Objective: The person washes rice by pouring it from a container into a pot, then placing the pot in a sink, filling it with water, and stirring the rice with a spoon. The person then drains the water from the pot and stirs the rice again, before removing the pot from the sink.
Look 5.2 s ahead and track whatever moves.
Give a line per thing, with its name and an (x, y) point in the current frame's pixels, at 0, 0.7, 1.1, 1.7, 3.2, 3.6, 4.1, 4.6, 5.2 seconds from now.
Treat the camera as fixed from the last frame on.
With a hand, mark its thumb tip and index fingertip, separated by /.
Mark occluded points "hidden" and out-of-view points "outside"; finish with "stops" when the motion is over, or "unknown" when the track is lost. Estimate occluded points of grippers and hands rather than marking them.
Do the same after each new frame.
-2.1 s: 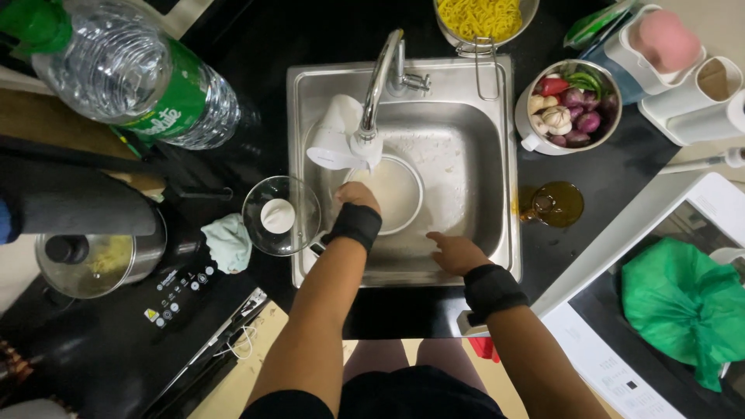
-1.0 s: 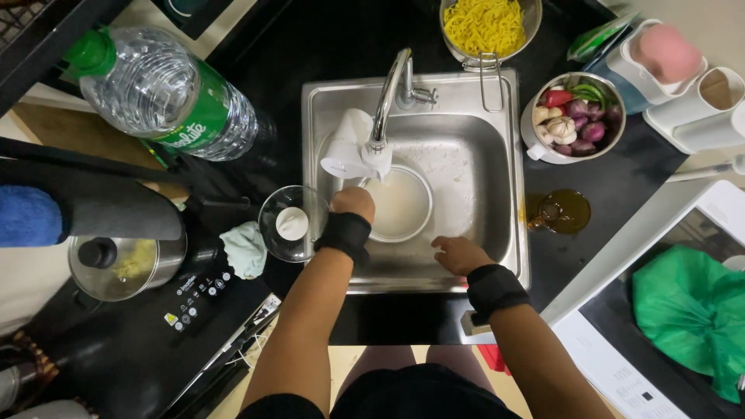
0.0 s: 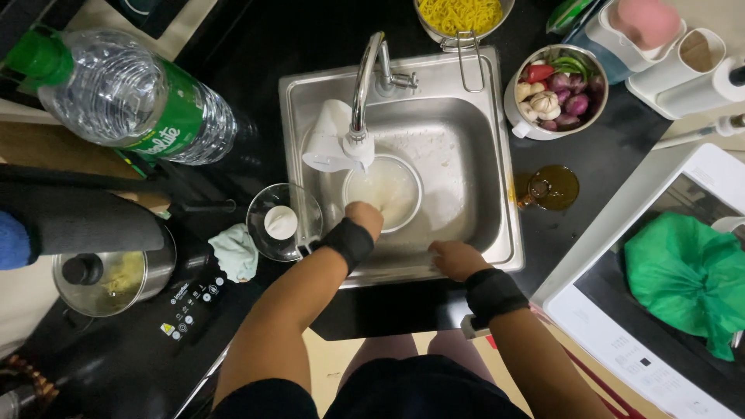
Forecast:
gold spoon: hidden (380, 174) (356, 193) hidden (378, 286) (570, 328) (630, 270) (616, 249) (558, 206)
left hand: (371, 220)/(368, 222) (376, 194)/(374, 177) (349, 209)/(343, 208) (384, 203)/(382, 206) (358, 255)/(357, 252) (467, 252)/(474, 240) (542, 218)/(540, 210) (546, 196)/(544, 193) (380, 207)/(363, 196)
right hand: (434, 260)/(433, 248) (438, 264)/(437, 250) (438, 268)/(439, 253) (438, 266)/(438, 253) (455, 259)/(452, 253) (525, 254)/(533, 233) (546, 262)/(562, 222) (549, 252)/(562, 221) (541, 207)/(554, 189)

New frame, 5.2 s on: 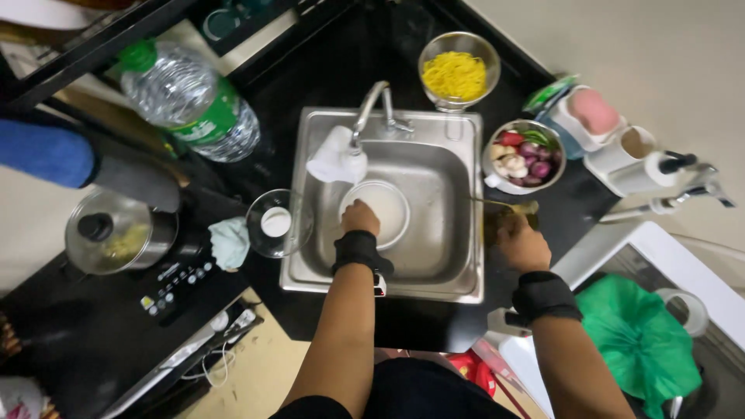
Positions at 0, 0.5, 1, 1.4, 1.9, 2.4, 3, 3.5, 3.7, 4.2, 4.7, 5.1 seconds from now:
white rice pot: (376, 214) (370, 214) (372, 218) (374, 226) (383, 225) (383, 239) (379, 258) (376, 265) (375, 266) stops
gold spoon: (502, 204) (410, 205) (393, 202) (390, 219) stops
left hand: (368, 215)/(356, 204) (335, 223)/(332, 225) (334, 214)/(333, 218) (336, 216)/(322, 203) (340, 208)/(337, 198) (327, 235)/(326, 215) (326, 262)/(323, 251) (320, 269)/(318, 255) (318, 270)/(316, 256) (316, 270)/(315, 264) (315, 268)/(316, 266) (312, 276)/(317, 278)
right hand: (501, 230)/(513, 218) (423, 213)/(426, 214) (395, 206)/(407, 199) (392, 211)/(401, 208) (403, 215)/(413, 216) (410, 243)/(422, 231) (406, 264)/(417, 250) (402, 270)/(412, 259) (400, 270)/(409, 261) stops

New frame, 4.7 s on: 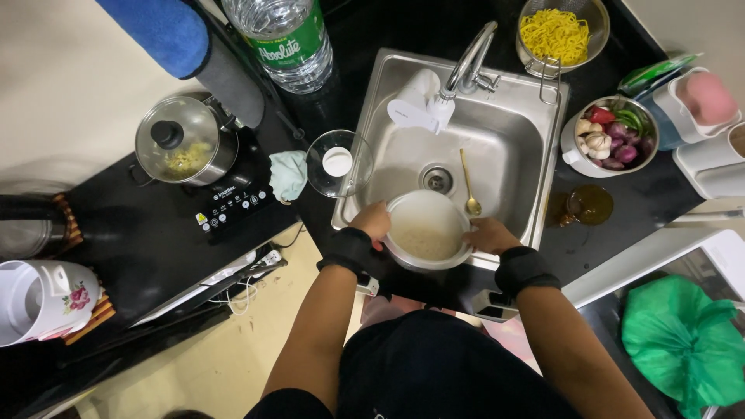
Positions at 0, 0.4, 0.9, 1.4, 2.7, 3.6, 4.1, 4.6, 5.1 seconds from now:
white rice pot: (426, 230) (425, 232) (427, 234) (428, 237) (430, 235) (430, 235) (429, 228) (438, 188) (429, 175)
left hand: (390, 213)/(388, 212) (382, 221)/(385, 225) (387, 219)/(386, 220) (389, 221)/(387, 223) (390, 219)/(388, 220) (393, 218)/(389, 220) (392, 209)/(388, 210) (400, 178)/(397, 180) (401, 169)/(395, 173)
right hand: (464, 238)/(469, 226) (465, 237)/(470, 223) (465, 236)/(470, 229) (469, 242)/(466, 241) (467, 235)/(471, 235) (466, 235)/(469, 243) (464, 230)/(470, 234) (474, 191)/(484, 178) (465, 167)/(468, 158)

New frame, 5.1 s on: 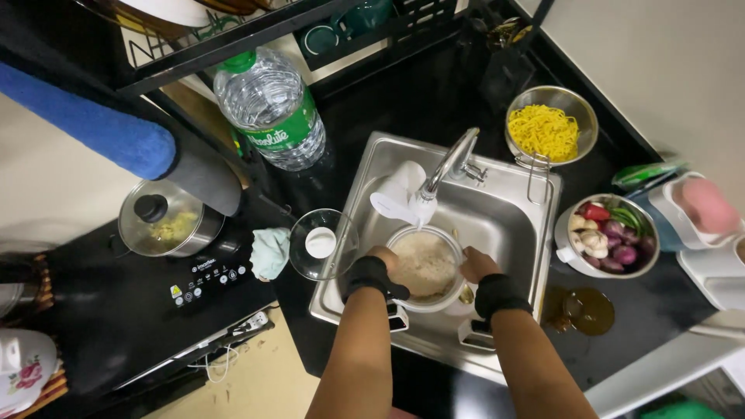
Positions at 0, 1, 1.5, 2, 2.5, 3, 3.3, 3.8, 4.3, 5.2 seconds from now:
white rice pot: (424, 268) (420, 258) (418, 262) (416, 261) (411, 261) (409, 261) (413, 261) (411, 259) (412, 260) (402, 245)
gold spoon: (467, 291) (467, 291) (463, 261) (466, 270) (459, 270) (458, 271) (461, 270) (459, 275) (459, 281) (486, 276)
left hand: (395, 259)/(390, 261) (407, 248)/(384, 238) (426, 258)/(407, 245) (436, 259)/(431, 257) (437, 264)/(433, 261) (438, 265)/(431, 263) (437, 267)/(432, 265) (434, 270)/(429, 268) (431, 270)/(427, 270) (444, 279)/(452, 256)
right hand: (460, 265)/(465, 254) (458, 243)/(456, 226) (474, 301)/(471, 299) (475, 313)/(474, 314) (463, 313)/(467, 307) (468, 317)/(466, 315) (470, 319)/(473, 314) (468, 322)/(470, 320) (470, 324)/(471, 321) (514, 302)/(511, 293)

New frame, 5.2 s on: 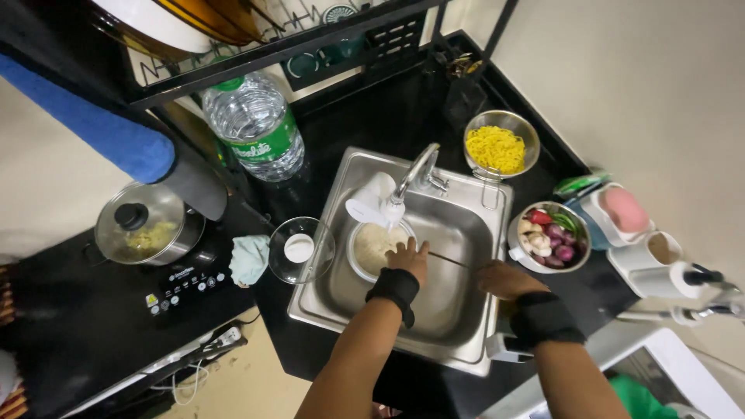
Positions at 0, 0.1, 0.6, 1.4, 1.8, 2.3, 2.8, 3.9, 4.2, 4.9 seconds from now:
gold spoon: (455, 263) (459, 262) (386, 266) (347, 258) (345, 260) (345, 259) (346, 260) (344, 261) (344, 262) (342, 247)
chrome faucet handle: (440, 184) (440, 184) (440, 184) (433, 186) (425, 181) stops
left hand: (418, 265)/(424, 245) (419, 261)/(429, 244) (352, 271)/(356, 270) (327, 284)/(325, 280) (328, 286)/(327, 283) (333, 284)/(331, 283) (335, 284)/(333, 285) (335, 285)/(332, 285) (334, 286)/(332, 285) (337, 263)/(336, 269)
right hand: (481, 287)/(478, 280) (501, 294)/(483, 285) (442, 244)/(441, 227) (450, 213)/(443, 210) (431, 197)/(433, 179) (428, 203)/(434, 183) (431, 202)/(432, 184) (431, 206)/(433, 186) (428, 213)/(433, 193) (416, 276)/(411, 264)

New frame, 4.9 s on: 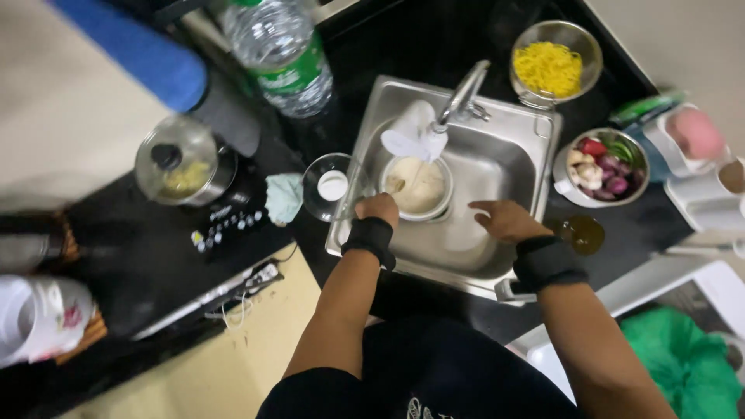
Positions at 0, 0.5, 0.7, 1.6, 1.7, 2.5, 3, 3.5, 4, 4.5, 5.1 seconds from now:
gold spoon: (392, 190) (398, 187) (402, 193) (403, 192) (396, 179) (413, 190) (404, 175) (432, 198) (427, 209) (398, 178) (404, 202)
left hand: (388, 206)/(386, 212) (390, 199)/(389, 203) (389, 207)/(387, 213) (391, 205)/(389, 210) (388, 198)/(386, 199) (402, 207)/(399, 212) (408, 196)/(404, 199) (423, 215)/(420, 219) (414, 219)/(411, 221) (393, 193)/(390, 194) (397, 215)/(393, 219)
right hand: (477, 217)/(470, 206) (465, 243)/(457, 231) (460, 242)/(453, 231) (460, 241)/(453, 233) (460, 241)/(453, 232) (465, 237)/(458, 229) (467, 239)/(459, 232) (473, 244)/(466, 236) stops

